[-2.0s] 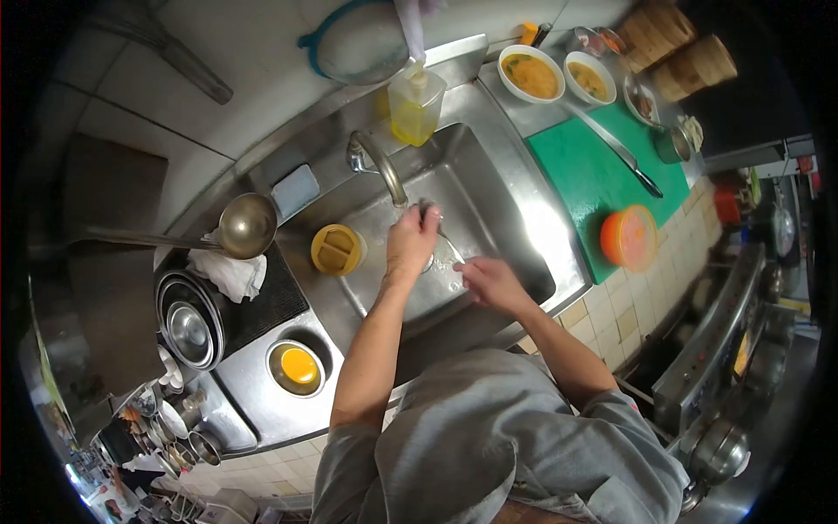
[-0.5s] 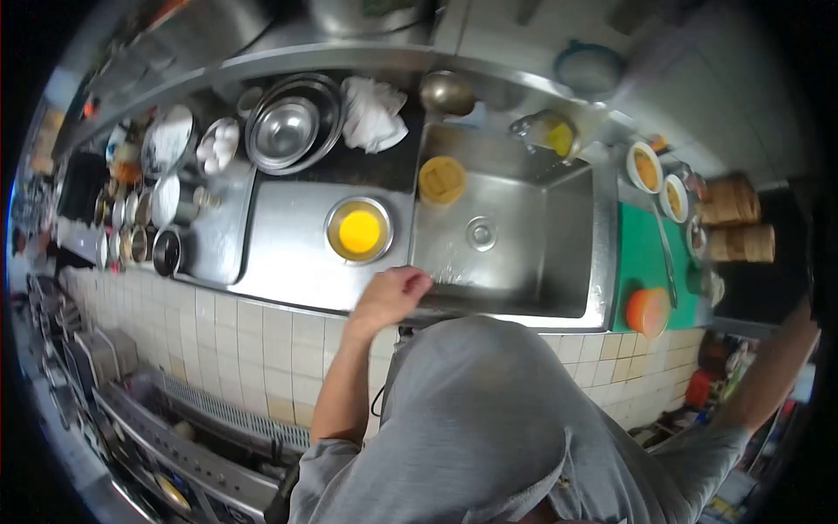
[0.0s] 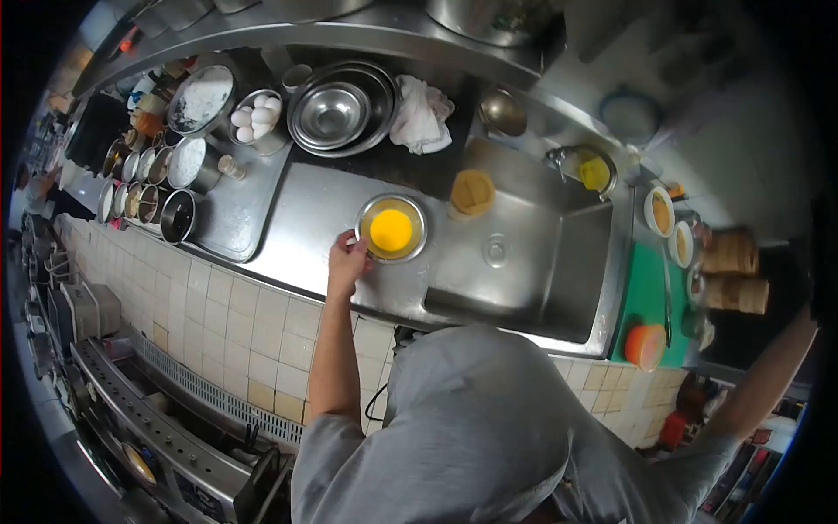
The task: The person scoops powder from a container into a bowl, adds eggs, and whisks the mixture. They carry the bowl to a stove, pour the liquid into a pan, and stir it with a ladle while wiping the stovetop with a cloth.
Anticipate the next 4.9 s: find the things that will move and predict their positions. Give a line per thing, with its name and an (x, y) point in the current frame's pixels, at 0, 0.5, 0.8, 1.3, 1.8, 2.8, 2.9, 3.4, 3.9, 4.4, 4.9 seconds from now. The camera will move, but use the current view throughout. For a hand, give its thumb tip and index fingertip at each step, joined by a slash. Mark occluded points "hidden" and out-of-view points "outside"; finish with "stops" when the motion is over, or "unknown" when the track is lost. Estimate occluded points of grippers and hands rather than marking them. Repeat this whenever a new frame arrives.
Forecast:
small steel bowl of yellow egg mixture: (392, 228) (379, 248) (354, 342) (297, 454) (253, 500) (216, 519) (216, 518) (225, 516) stops
left hand: (366, 234)/(355, 229) (359, 263)/(351, 251) (345, 373)/(329, 353) (303, 480)/(287, 467) (264, 518)/(258, 509) outside outside (231, 523)/(238, 523) outside (135, 447)/(137, 444) (140, 418)/(152, 419)

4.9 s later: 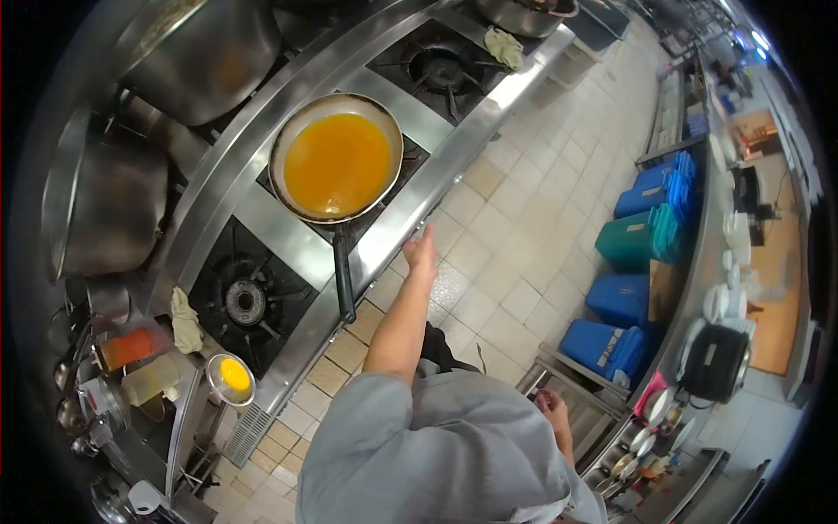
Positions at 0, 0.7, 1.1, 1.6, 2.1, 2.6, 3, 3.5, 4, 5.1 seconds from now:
crumpled pale yellow cloth: (185, 321) (185, 321) (185, 321) (185, 321) (185, 321) (185, 321) (185, 321) (185, 321) (183, 316) (327, 267)
left hand: (431, 224)/(414, 232) (428, 215)/(426, 216) (386, 272)/(414, 274) (329, 268)/(336, 286) (372, 261)/(379, 281) (364, 263)/(371, 282) (369, 261)/(376, 279) (356, 266)/(370, 273) (192, 321)/(172, 313) (361, 292)/(357, 269)
right hand: (540, 391)/(539, 386) (546, 363)/(547, 359) (551, 315)/(551, 308) (543, 300)/(541, 294) (525, 297)/(523, 292) (513, 302)/(512, 296) (506, 301)/(505, 294) (505, 304)/(504, 297) (503, 298)/(504, 292) (489, 295)/(491, 289)

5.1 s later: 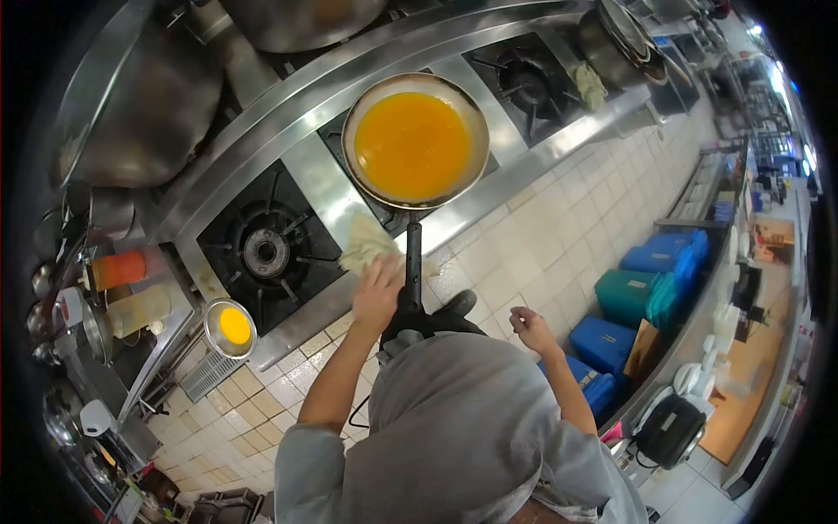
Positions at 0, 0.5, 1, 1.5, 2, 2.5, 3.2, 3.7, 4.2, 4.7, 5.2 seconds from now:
crumpled pale yellow cloth: (368, 244) (285, 230) (221, 190) stops
long steel ladle with wooden handle: hidden hidden hidden hidden (62, 283) (62, 283) (37, 275) hidden hidden (475, 315) (610, 277)
left hand: (399, 280)/(403, 257) (262, 250)/(256, 225) (227, 203)/(222, 186) (377, 293)/(376, 282) (232, 483)/(228, 481) (38, 337)/(36, 342) (34, 301)/(34, 296) unknown
right hand: (512, 315)/(513, 309) (520, 325)/(521, 319) (514, 311)/(515, 304) (535, 333)/(535, 325) (524, 329)/(521, 325) (470, 342)/(470, 336) (412, 355)/(416, 346) (406, 351)/(410, 340) (392, 353)/(391, 344) (410, 413)/(405, 345) (557, 336)/(562, 311)

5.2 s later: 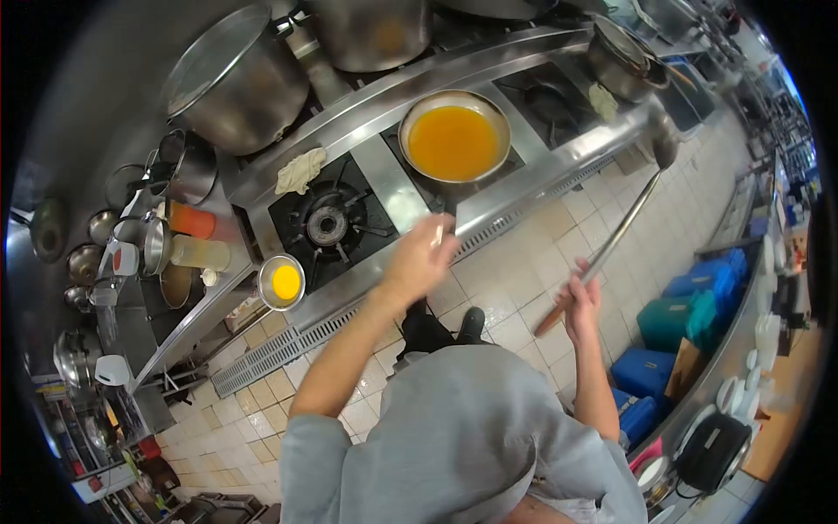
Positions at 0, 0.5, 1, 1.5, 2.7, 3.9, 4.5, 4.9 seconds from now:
crumpled pale yellow cloth: (300, 172) (302, 167) (384, 165) (418, 253) (262, 210) stops
long steel ladle with wooden handle: (621, 229) (593, 319) (579, 289) (569, 249) (519, 190) (517, 179) (489, 189) (511, 176)
left hand: (448, 239)/(440, 215) (312, 164)/(293, 160) (389, 174)/(393, 156) (408, 258)/(419, 242) (350, 212)/(346, 202) (426, 221)/(413, 236) (421, 220)/(406, 229) (417, 229)/(403, 224)
right hand: (575, 277)/(579, 260) (566, 342)/(565, 341) (547, 319)/(548, 317) (551, 294)/(548, 291) (509, 240)/(513, 236) (531, 206)/(532, 210) (510, 212)/(506, 219) (531, 213)/(527, 213)

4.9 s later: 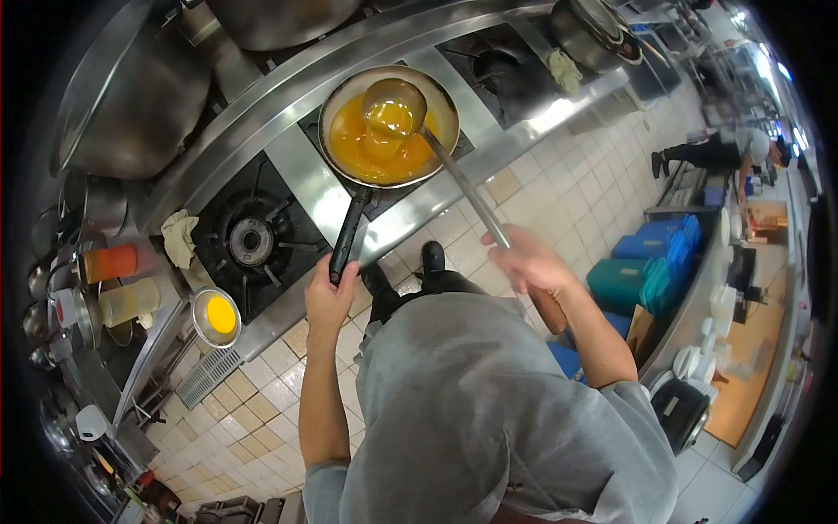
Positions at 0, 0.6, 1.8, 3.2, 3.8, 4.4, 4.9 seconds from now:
long steel ladle with wooden handle: (465, 187) (473, 183) (468, 174) (449, 196) (480, 205) (526, 178) (483, 154)
left hand: (352, 260)/(335, 251) (340, 286)/(314, 273) (326, 346)/(328, 350) (327, 320)/(337, 326) (362, 237)/(347, 238) (367, 234)/(344, 224) (431, 258)/(421, 247)
right hand: (493, 249)/(486, 242) (498, 235)/(498, 232) (488, 229)/(481, 217) (501, 271)/(496, 231) (545, 274)/(536, 232) (599, 218)/(578, 189) (554, 197)/(537, 168)

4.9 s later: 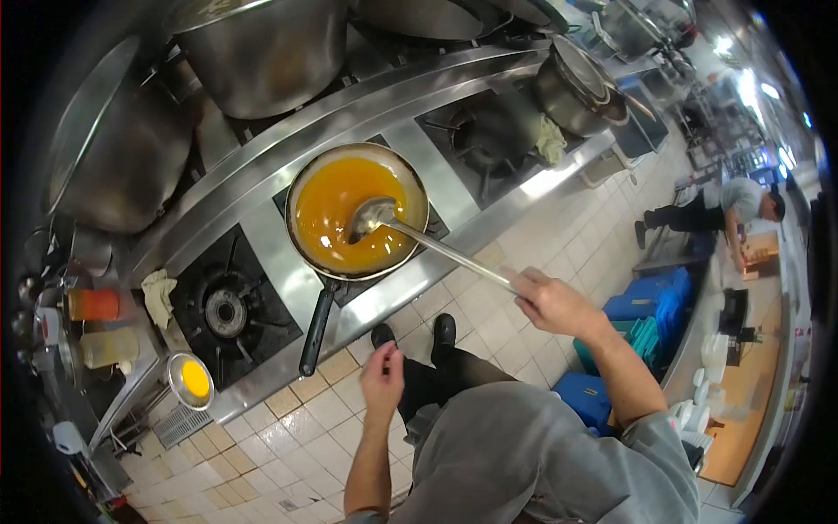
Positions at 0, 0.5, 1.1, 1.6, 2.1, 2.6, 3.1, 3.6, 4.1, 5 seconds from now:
long steel ladle with wooden handle: (449, 253) (429, 244) (449, 249) (462, 263) (388, 316) (382, 320) (367, 327) (369, 314) (412, 290) (457, 294)
left hand: (397, 351)/(387, 340) (426, 283)/(427, 287) (401, 351)/(375, 348) (361, 480)/(346, 488) (301, 448)/(294, 450) (341, 456)/(343, 458) (337, 458)/(340, 459) (314, 462)/(316, 462) (316, 454)/(312, 453) (312, 450)/(307, 449)
right hand: (523, 297)/(506, 268) (496, 294)/(482, 260) (503, 300)/(492, 265) (493, 303)/(478, 283) (420, 359)/(414, 344) (405, 352)/(396, 347) (384, 352)/(376, 348) (388, 350)/(381, 338) (428, 325)/(416, 310) (472, 333)/(470, 321)

